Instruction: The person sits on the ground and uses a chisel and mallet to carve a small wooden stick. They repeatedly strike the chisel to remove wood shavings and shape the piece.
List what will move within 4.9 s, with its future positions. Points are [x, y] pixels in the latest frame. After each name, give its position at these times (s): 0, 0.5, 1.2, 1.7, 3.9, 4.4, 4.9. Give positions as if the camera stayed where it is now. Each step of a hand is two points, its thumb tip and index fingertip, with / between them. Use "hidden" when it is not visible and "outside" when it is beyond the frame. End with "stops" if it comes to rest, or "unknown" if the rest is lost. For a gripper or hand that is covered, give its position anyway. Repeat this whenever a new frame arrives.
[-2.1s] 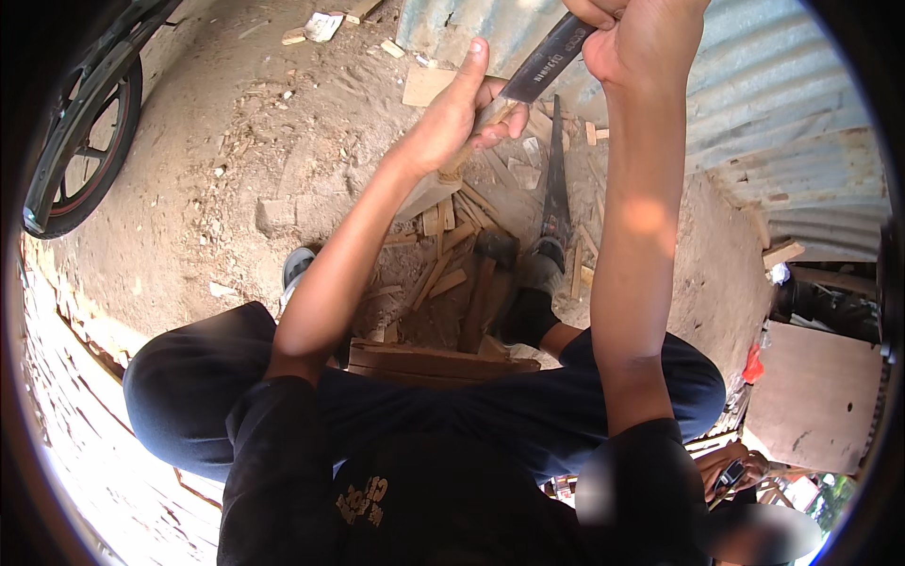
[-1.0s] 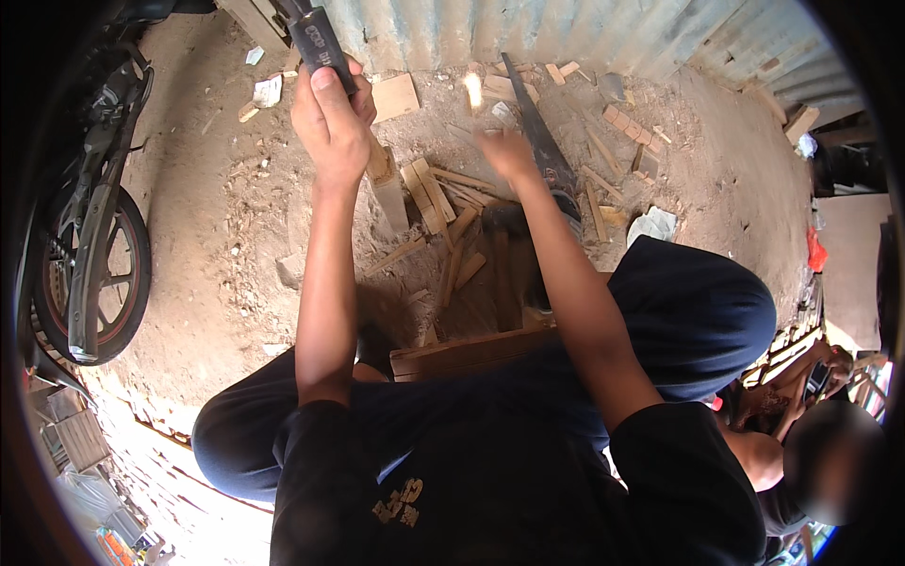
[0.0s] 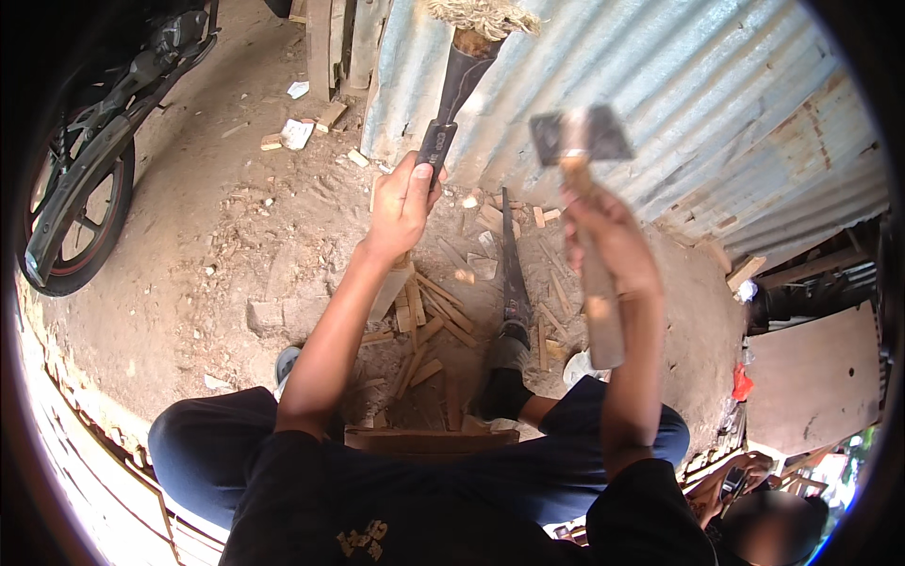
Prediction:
metal chisel with frayed wooden handle: [451, 106] [466, 110] [440, 110] [427, 104] [438, 178] [437, 195] [431, 200]
hatchet with wooden handle: [587, 219] [741, 145] [760, 217] [758, 248] [697, 282] [668, 314] [654, 336]
square wooden post with carved tenon: [394, 276] [395, 288] [401, 279] [400, 272] [397, 291] stops
left hand: [423, 162]/[439, 178] [429, 170]/[445, 188] [418, 170]/[442, 185] [408, 166]/[434, 179] [506, 93]/[487, 110] [505, 121]/[490, 126] [487, 131]/[473, 142]
right hand: [564, 198]/[555, 190] [679, 28]/[655, 59] outside/[687, 19] [726, 28]/[704, 97] [615, 94]/[617, 140] [602, 128]/[600, 162] [586, 147]/[585, 184]

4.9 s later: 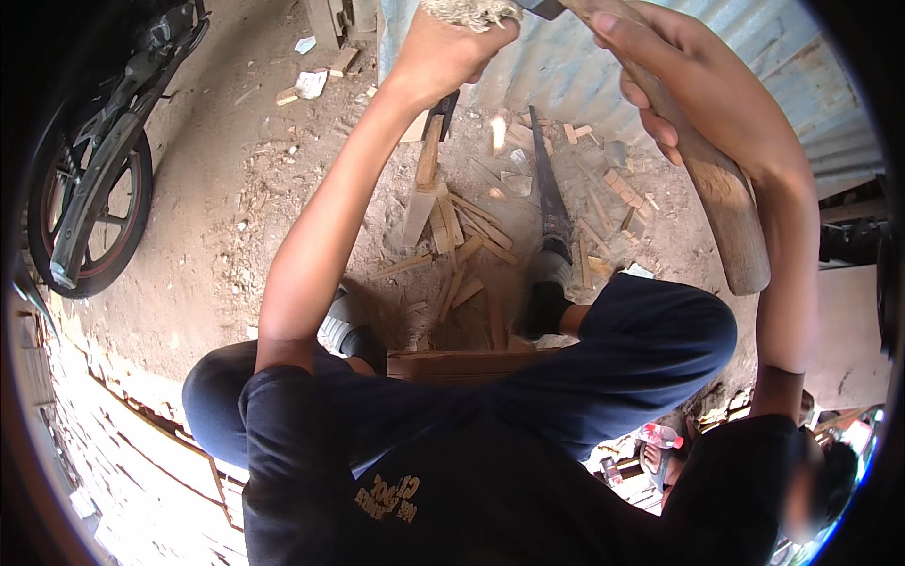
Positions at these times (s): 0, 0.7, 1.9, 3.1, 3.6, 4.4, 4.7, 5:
metal chisel with frayed wooden handle: [448, 99] [440, 103] [351, 52] [352, 50] [395, 59] [404, 86] [470, 110] [446, 111]
hatchet with wooden handle: [679, 120] [706, 122] [753, 238] [722, 200] [691, 139] [582, 93] [691, 46] [627, 98]
square wooden post with carved tenon: [423, 195] [420, 187] [407, 166] [398, 174] [403, 177] [408, 190] [428, 196] [421, 194]
thin wooden sliver: hidden hidden hidden [362, 117] [391, 124] [393, 141] [435, 155] [417, 148]
left hand: [494, 28]/[482, 40] [482, 36]/[474, 28] [404, 102]/[358, 74] [414, 163]/[383, 130] [419, 174]/[399, 159] [428, 188]/[407, 176] [446, 195]/[423, 176] [438, 193]/[416, 176]
right hand: [581, 5]/[595, 52] [612, 26]/[618, 78] [745, 147]/[714, 128] [715, 145]/[683, 137] [675, 147]/[650, 110] [542, 78]/[533, 68] outside [598, 103]/[586, 86]

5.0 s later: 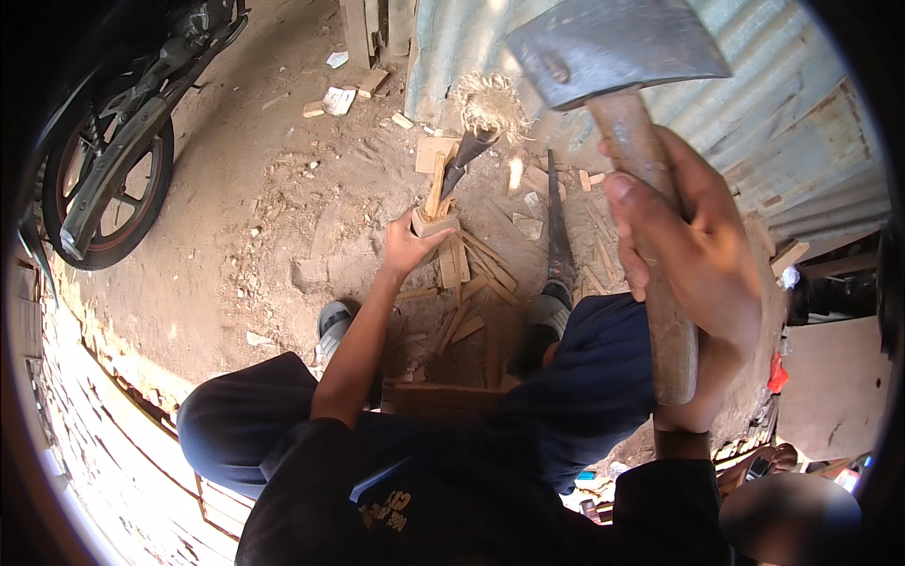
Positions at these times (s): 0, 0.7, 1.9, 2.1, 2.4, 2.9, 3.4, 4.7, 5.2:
metal chisel with frayed wooden handle: [468, 150] [454, 146] [391, 145] [377, 141] [394, 142] [372, 143] [379, 139] [422, 139] [447, 136]
hatchet with wooden handle: [643, 177] [673, 187] [559, 223] [560, 217] [572, 219] [568, 216] [494, 254] [493, 322] [501, 310]
square wooden post with carved tenon: [434, 229] [428, 222] [413, 226] [396, 220] hidden hidden hidden [434, 226] [437, 225]
thin wooden sliver: [436, 184] [425, 174] [377, 166] [371, 168] [387, 161] [371, 165] [374, 162] [416, 177] [425, 187]
left hand: [451, 231]/[432, 211] [447, 223]/[426, 207] [424, 224]/[412, 210] [414, 227]/[403, 211] [384, 190]/[380, 154] [404, 164]/[399, 164] [400, 169]/[404, 176] [426, 153]/[414, 150] [428, 153]/[424, 146]
right hand: [615, 183]/[606, 158] [644, 165]/[626, 131] [537, 234]/[548, 227] [547, 251]/[557, 256] [564, 239]/[571, 258] [557, 230]/[558, 243] [497, 275]/[509, 281] [475, 322]/[488, 325] [411, 112]/[414, 98]

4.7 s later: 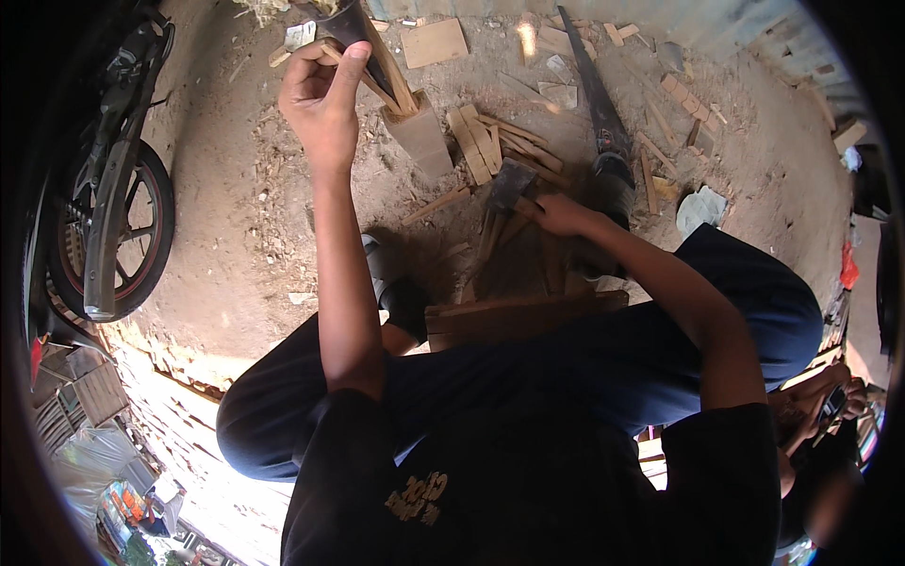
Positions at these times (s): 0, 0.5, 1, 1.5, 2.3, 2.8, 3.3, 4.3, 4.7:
metal chisel with frayed wooden handle: [349, 31] [357, 10] [413, 10] [445, 12] [465, 21] [462, 26] [488, 25] [489, 111] [475, 117]
square wooden post with carved tenon: [410, 125] [416, 123] [411, 118] [433, 91] [450, 91] [453, 97] [448, 107] [431, 122] [412, 120]
thin wooden sliver: [362, 76] [382, 82] [378, 81] [388, 94] [355, 89] hidden hidden hidden hidden
left hand: [361, 44]/[346, 47] [367, 43]/[362, 37] [359, 48]/[348, 24] [381, 72]/[365, 76] [358, 72]/[366, 78] [421, 63]/[399, 61] [453, 83]/[435, 69] [434, 68]/[420, 57] [390, 44]/[408, 43]
right hand: [522, 217]/[540, 217] [277, 11]/outside [314, 1]/[322, 16] outside outside outside outside [444, 90]/[446, 89] [430, 104]/[428, 99]

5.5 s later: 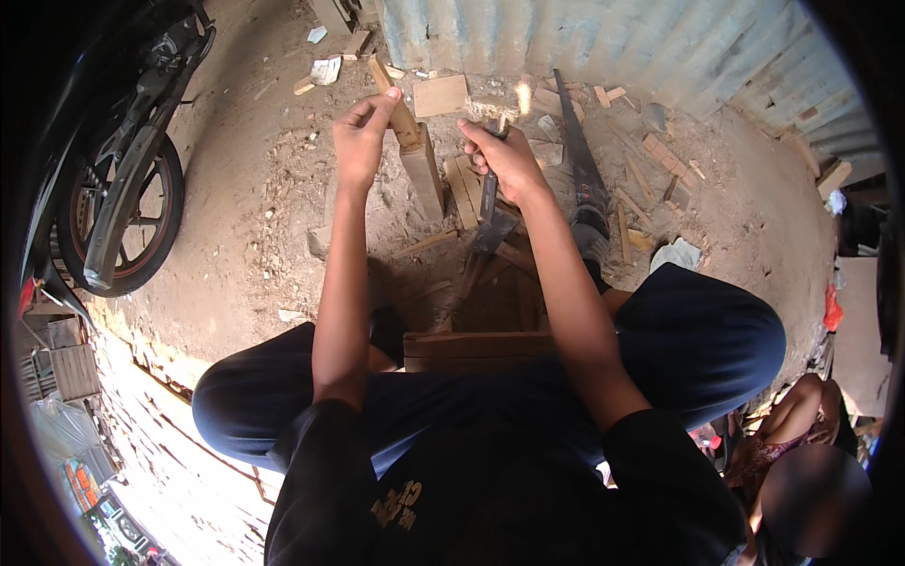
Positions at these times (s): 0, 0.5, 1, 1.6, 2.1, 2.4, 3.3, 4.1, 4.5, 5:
metal chisel with frayed wooden handle: [493, 163] [519, 125] [533, 130] [523, 121] [495, 28] [457, 29] [429, 43] [385, 1] outside outside
hatchet with wooden handle: [518, 256] [518, 256] [518, 256] [518, 256] [518, 256] [518, 256] [518, 256] [504, 265] [564, 176] hidden
square wooden post with carved tenon: [416, 153] [436, 161] [446, 174] [436, 174] [440, 172] [436, 172] [432, 177] [435, 163] [419, 165] [427, 161]
left hand: [393, 92]/[399, 100] [434, 106]/[434, 115] [478, 116]/[479, 116] [461, 100]/[465, 106] [464, 105]/[475, 112] [445, 98]/[470, 104] [421, 58]/[452, 65] [392, 57]/[428, 66] [389, 50]/[424, 60] [429, 54]/[457, 69]
right hand: [460, 125]/[463, 139] [503, 62]/[513, 88] [568, 77]/[556, 87] [590, 66]/[561, 82] outside outside [497, 32]/[467, 46] [478, 252]/[483, 260] [526, 147]/[535, 161] unknown

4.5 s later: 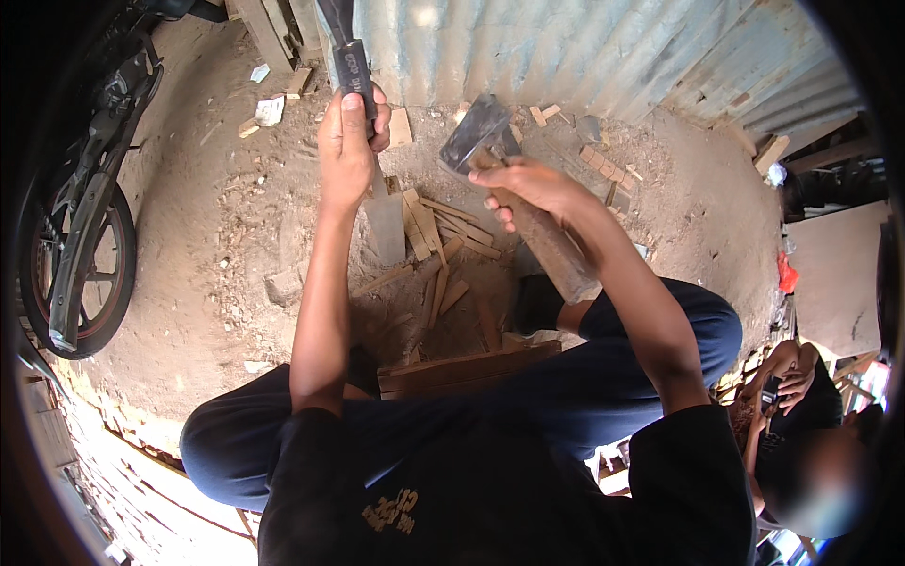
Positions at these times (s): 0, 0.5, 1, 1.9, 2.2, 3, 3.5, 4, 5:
metal chisel with frayed wooden handle: [345, 40] [399, 35] [386, 37] [374, 43] [387, 57] [407, 43] [422, 45] [436, 43] [427, 53]
hatchet with wooden handle: [519, 202] outside [758, 74] [671, 43] [750, 39] [755, 104] [732, 60] [717, 24] [791, 69]
square wooden post with carved tenon: [382, 205] [389, 201] [398, 202] [389, 211] [385, 208] [392, 213] [378, 219] stops
left hand: [350, 93]/[381, 101] [387, 95]/[412, 108] [386, 98]/[412, 111] outside/[388, 13] outside/[396, 21] [446, 20]/[421, 60] [455, 30]/[444, 50] [487, 42]/[464, 56] [476, 50]/[450, 74]

